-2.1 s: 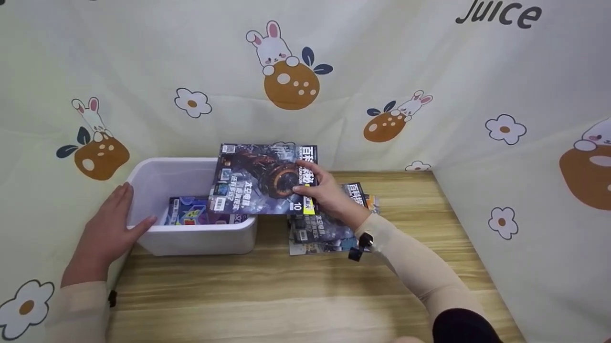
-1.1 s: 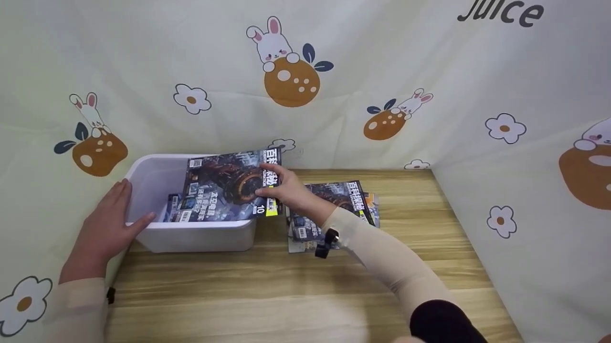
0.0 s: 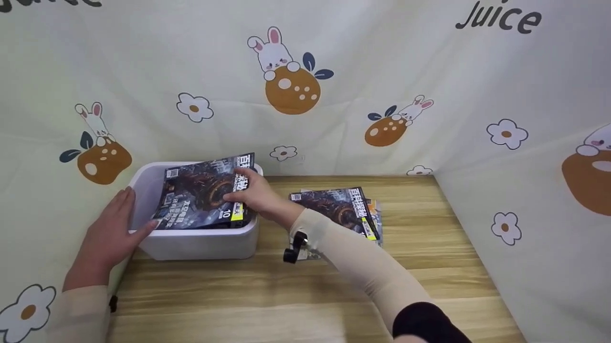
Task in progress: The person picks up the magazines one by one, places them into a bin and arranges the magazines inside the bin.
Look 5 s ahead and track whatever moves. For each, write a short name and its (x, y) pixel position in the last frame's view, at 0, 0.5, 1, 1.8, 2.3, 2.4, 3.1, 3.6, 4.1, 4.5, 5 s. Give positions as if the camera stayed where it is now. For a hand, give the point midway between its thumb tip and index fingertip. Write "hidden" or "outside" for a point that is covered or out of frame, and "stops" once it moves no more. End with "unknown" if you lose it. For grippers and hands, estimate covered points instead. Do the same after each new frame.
dark magazine with orange ring cover: (206, 193) (197, 195) (195, 196) (205, 203) (209, 210) (208, 216) stops
right hand: (225, 187) (218, 186) (218, 184) (211, 182) (237, 175) (250, 176) (334, 198) (353, 207) (351, 213) stops

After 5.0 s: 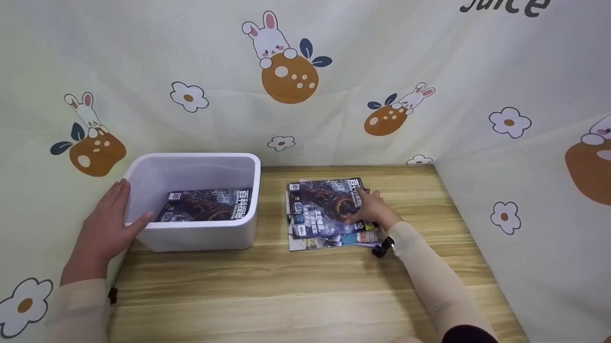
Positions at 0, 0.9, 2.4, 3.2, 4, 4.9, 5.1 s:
dark magazine with orange ring cover: (328, 208) (328, 207) (328, 193) (325, 183) (302, 171) (250, 176) (243, 177)
right hand: (347, 207) (352, 202) (351, 191) (350, 181) (333, 169) (285, 169) (277, 169)

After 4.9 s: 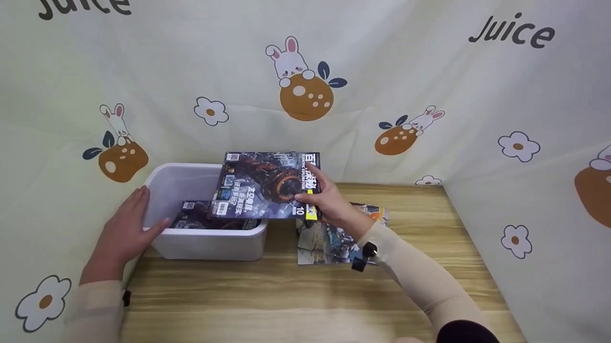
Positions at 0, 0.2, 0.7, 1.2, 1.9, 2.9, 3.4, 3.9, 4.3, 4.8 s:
dark magazine with orange ring cover: (268, 185) (261, 186) (246, 187) (233, 193) (221, 194) (212, 196) (211, 196) (211, 201) (216, 206) (218, 216)
right hand: (297, 182) (290, 183) (274, 183) (260, 185) (246, 188) (231, 188) (229, 188) (227, 188) (227, 182) (278, 195)

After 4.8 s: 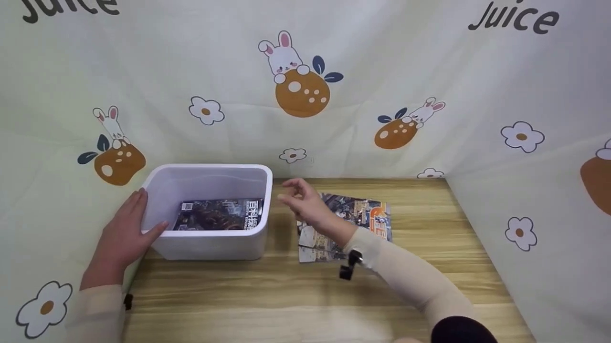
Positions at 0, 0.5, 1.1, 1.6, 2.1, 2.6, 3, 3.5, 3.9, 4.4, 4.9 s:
colorful magazine with orange title: (352, 218) (352, 218) (346, 227) (345, 226) (346, 226) (347, 224) (349, 224) (346, 216) (345, 207) (338, 192) (299, 180)
right hand: (277, 194) (367, 210) (379, 220) (371, 226) (376, 222) (376, 218) (373, 219) (375, 215) (375, 208) (369, 193) (334, 179)

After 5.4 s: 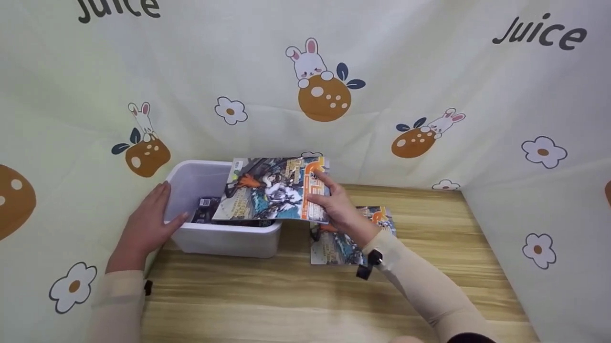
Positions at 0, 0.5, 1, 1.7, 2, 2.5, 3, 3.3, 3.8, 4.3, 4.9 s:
colorful magazine with orange title: (275, 190) (252, 193) (231, 194) (230, 200) (230, 200) (228, 199) (234, 201) (235, 212) stops
colorful magazine with orange title: (344, 242) (344, 242) (344, 242) (344, 242) (344, 242) (344, 242) (344, 242) (344, 242) (344, 242) (356, 212) (354, 219)
right hand: (307, 185) (278, 187) (253, 187) (245, 192) (243, 192) (241, 191) (254, 189) (324, 198) (387, 233) (380, 237) (376, 236)

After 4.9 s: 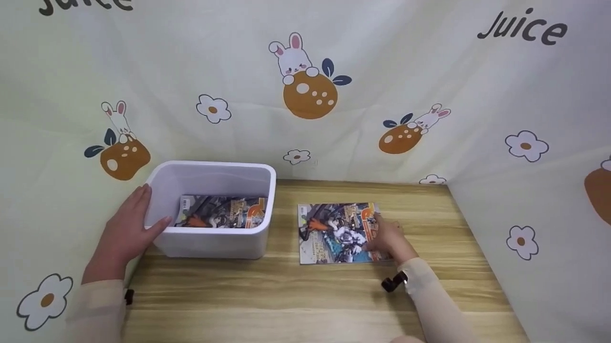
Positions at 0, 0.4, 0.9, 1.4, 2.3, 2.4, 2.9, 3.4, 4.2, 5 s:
colorful magazine with orange title: (342, 232) (341, 235) (336, 236) (338, 237) (338, 235) (339, 235) (338, 234) (328, 236) (332, 205) (311, 185)
right hand: (365, 233) (367, 233) (367, 234) (367, 234) (365, 234) (365, 234) (365, 231) (360, 232) (374, 208) (358, 187)

